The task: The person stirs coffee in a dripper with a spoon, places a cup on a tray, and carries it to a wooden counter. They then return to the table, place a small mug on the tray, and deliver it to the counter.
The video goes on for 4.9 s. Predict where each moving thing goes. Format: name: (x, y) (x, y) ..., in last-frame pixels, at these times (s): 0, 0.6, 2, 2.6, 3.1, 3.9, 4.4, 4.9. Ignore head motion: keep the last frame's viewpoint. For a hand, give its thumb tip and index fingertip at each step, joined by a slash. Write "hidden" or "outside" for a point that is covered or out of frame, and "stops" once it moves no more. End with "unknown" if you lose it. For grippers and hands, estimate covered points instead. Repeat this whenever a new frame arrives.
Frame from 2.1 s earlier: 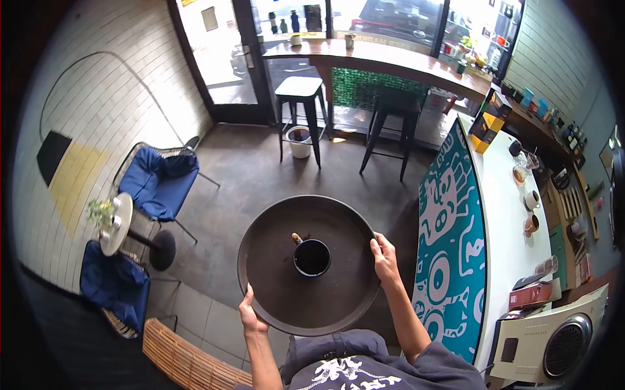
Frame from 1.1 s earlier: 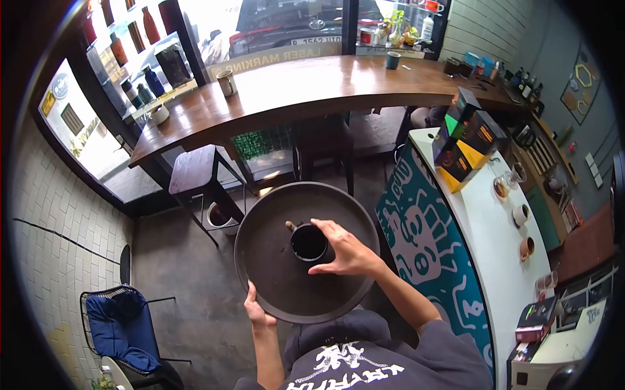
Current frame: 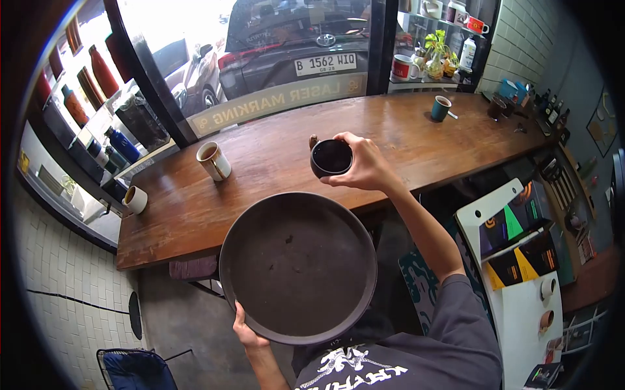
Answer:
round dark brown serving tray: (298, 268) (303, 240) (328, 233) (398, 244) (406, 206) (397, 193) (402, 197) (411, 241)
black cup: (331, 158) (317, 130) stops
left hand: (235, 303)/(248, 289) (245, 283)/(255, 268) (265, 270)/(276, 256) (324, 248)/(345, 240) (347, 227)/(363, 216) (347, 218)/(359, 206) (349, 222)/(362, 209) (342, 244)/(361, 237)
right hand: (327, 178)/(337, 141) (311, 144)/(323, 124) (362, 141)/(366, 130) (487, 200)/(472, 199) (447, 117)/(457, 112) (433, 110)/(443, 105) (441, 117)/(456, 112) (479, 209)/(469, 204)

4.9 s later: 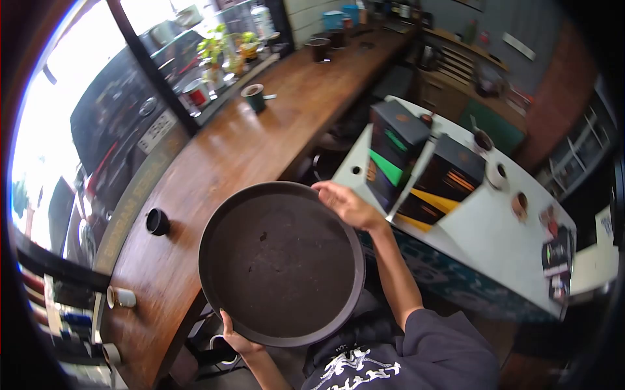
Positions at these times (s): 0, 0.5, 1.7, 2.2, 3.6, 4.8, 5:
round dark brown serving tray: (282, 264) (402, 314) (463, 270) (469, 275) (403, 356) (274, 298) (259, 287)
small brown mug: (520, 203) (520, 203) (517, 202) (516, 206) (405, 348) (261, 284) (245, 273)
left hand: (220, 312)/(230, 296) (314, 313)/(332, 305) (434, 279)/(430, 279) (444, 302)/(440, 299) outside (253, 353)/(253, 345) (237, 342)/(240, 336)
right hand: (319, 195)/(314, 190) (460, 299)/(456, 287) (509, 206)/(523, 196) (508, 214)/(516, 199) (451, 316)/(448, 297) (285, 223)/(272, 219) (271, 215)/(263, 209)

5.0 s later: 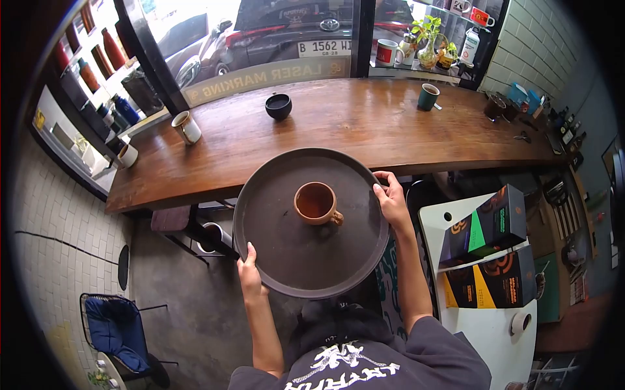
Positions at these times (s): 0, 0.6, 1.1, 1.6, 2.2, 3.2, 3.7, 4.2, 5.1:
round dark brown serving tray: (312, 223) (310, 209) (316, 204) (317, 204) (319, 204) (327, 249) (389, 384) outside hidden
small brown mug: (315, 204) (315, 189) (319, 175) (355, 105) (359, 100) (362, 99) (362, 99) hidden hidden
left hand: (248, 243)/(253, 241) (246, 225)/(253, 223) (254, 220)/(261, 218) unknown
right hand: (375, 185)/(372, 175) (349, 168)/(364, 151) (315, 195)/(321, 161) (347, 119)/(360, 104) (350, 107)/(366, 97) (401, 224)/(399, 217) outside unknown

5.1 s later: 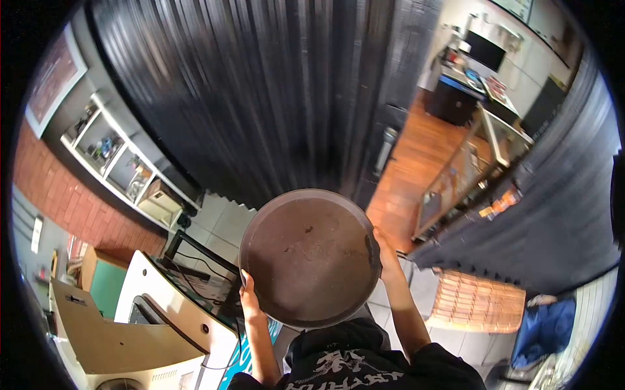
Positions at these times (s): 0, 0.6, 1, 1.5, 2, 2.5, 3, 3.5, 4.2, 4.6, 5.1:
round dark brown serving tray: (310, 257) (213, 195) (170, 180) (133, 193) (108, 226) (93, 268) (97, 282) (91, 278) stops
left hand: (244, 271)/(253, 267) (180, 242)/(193, 243) (146, 215)/(157, 216) (123, 227)/(130, 224) (110, 252)/(115, 248) (94, 291)/(97, 288) (94, 302)/(97, 300) (92, 298)/(97, 300) (90, 303)/(93, 302) (98, 330)/(98, 328) (83, 327)/(85, 327)
right hand: (376, 229)/(364, 226) (242, 150)/(240, 153) (193, 146)/(193, 148) (142, 163)/(143, 166) (114, 202)/(117, 201) (99, 244)/(100, 246) (105, 261)/(106, 258) (97, 257)/(97, 255) (84, 277)/(82, 276) (85, 310)/(85, 307) (62, 297)/(63, 297)

